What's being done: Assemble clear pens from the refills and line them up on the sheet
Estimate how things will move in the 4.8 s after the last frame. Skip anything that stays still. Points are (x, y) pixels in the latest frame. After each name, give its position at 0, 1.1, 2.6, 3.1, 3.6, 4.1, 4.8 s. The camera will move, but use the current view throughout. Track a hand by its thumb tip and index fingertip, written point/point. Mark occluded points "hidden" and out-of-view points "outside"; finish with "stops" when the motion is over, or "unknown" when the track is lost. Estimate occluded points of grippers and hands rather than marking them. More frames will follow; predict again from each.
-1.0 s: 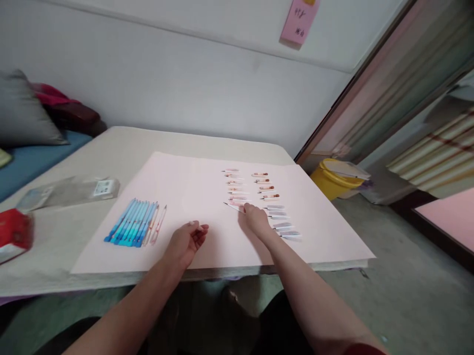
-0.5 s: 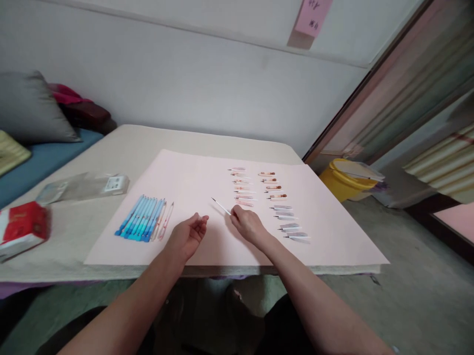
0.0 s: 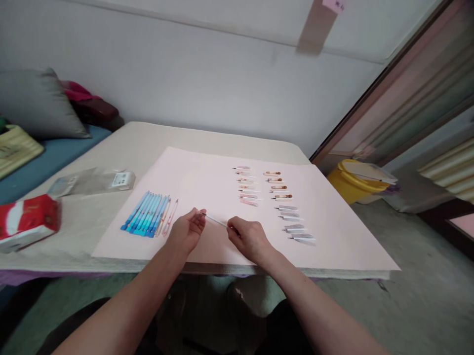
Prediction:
thin pen refill: (216, 221) (215, 220) (201, 214) (195, 210) (203, 212) hidden hidden
clear pen tip section: (199, 211) (207, 215) (193, 210) (184, 208) (194, 209) (196, 208) (197, 206)
clear pink-patterned pen barrel: (250, 203) (250, 203) (230, 210) (221, 216) (221, 220) (221, 219) (214, 220)
left hand: (198, 209)/(196, 210) (215, 215)/(214, 217) (199, 209)/(198, 210) (193, 206)/(191, 208) (202, 209)/(201, 211) (205, 208)/(205, 210) (204, 208)/(205, 208)
right hand: (231, 229)/(229, 229) (225, 229)/(223, 228) (241, 214)/(241, 213) (233, 222)/(232, 222) (230, 225)/(229, 225) (231, 223)/(230, 227) (222, 226)/(224, 233)

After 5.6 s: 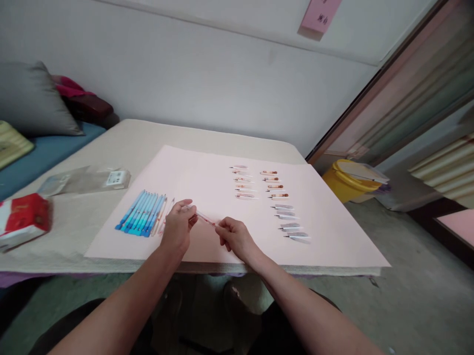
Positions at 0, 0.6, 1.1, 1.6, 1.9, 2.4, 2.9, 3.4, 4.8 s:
right hand: (216, 228)/(219, 233) (221, 220)/(217, 231) (214, 232)/(218, 229) (218, 229)/(218, 229) (214, 232)/(218, 225) (217, 228)/(210, 236) (216, 225)/(215, 231) (211, 228)/(210, 235) (214, 242)/(209, 227)

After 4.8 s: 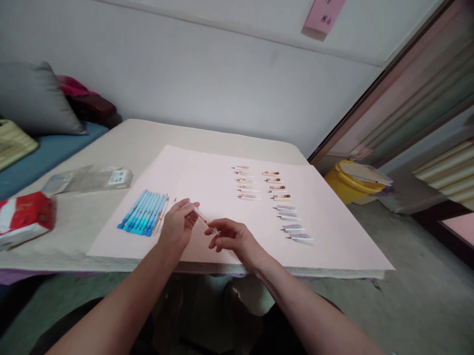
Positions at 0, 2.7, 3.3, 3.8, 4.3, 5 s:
clear pen tip section: (193, 207) (175, 205) stops
clear pink-patterned pen barrel: (208, 224) (167, 224) stops
thin pen refill: (247, 196) (247, 196) (247, 196) (235, 205) (219, 215) (204, 215)
left hand: (195, 204)/(189, 200) (213, 219)/(217, 214) (216, 219)/(218, 216) (218, 224)/(216, 222) (215, 228)/(214, 228) (204, 213)/(204, 211)

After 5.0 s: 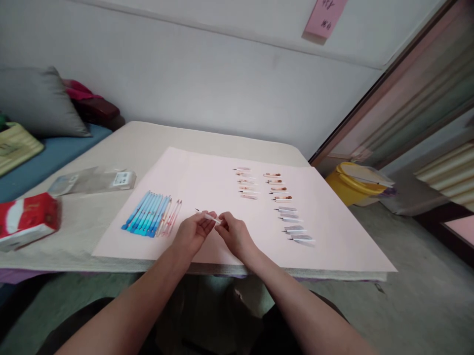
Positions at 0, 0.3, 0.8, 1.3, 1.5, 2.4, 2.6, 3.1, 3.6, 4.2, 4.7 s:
thin pen refill: (208, 216) (212, 214) (220, 213) (215, 216) (213, 217) (208, 214) (211, 218) (210, 218) (205, 216) (197, 210) (197, 212)
clear pen tip section: (210, 216) (208, 216) (198, 209) (198, 210) (198, 209) (200, 211) (204, 213) (203, 214) (200, 212) (191, 208) (192, 209)
clear pink-patterned pen barrel: (250, 197) (250, 197) (250, 197) (250, 197) (250, 197) (250, 197) (250, 197) (240, 198) (225, 207) (214, 215) (211, 218)
left hand: (208, 214)/(208, 212) (208, 215)/(207, 211) (199, 208)/(199, 203) (199, 207)/(199, 206) (198, 206)/(198, 205) (205, 210)/(203, 210) (208, 212)/(208, 213) (208, 213)/(207, 214) (205, 211)/(204, 211) (195, 205)/(193, 206) (198, 206)/(197, 207)
right hand: (218, 226)/(217, 221) (224, 217)/(222, 220) (236, 217)/(233, 221) (228, 220)/(226, 223) (226, 221)/(225, 224) (234, 208)/(234, 203) (255, 203)/(253, 194) (241, 208)/(243, 206) (231, 211)/(227, 213) (228, 219)/(221, 216) (224, 222)/(217, 219)

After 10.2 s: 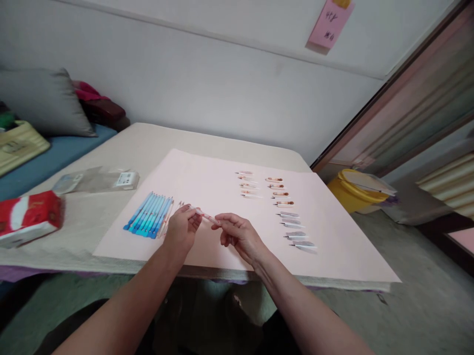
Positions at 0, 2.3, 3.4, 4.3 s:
clear pen tip section: (196, 210) (183, 207) stops
clear pink-patterned pen barrel: (212, 220) (178, 226) stops
left hand: (199, 209)/(192, 206) (219, 224)/(227, 222) (224, 225)/(226, 226) (223, 228)/(222, 227)
right hand: (223, 224)/(218, 219) (213, 215)/(211, 216) (254, 205)/(255, 201) (242, 217)/(238, 215)

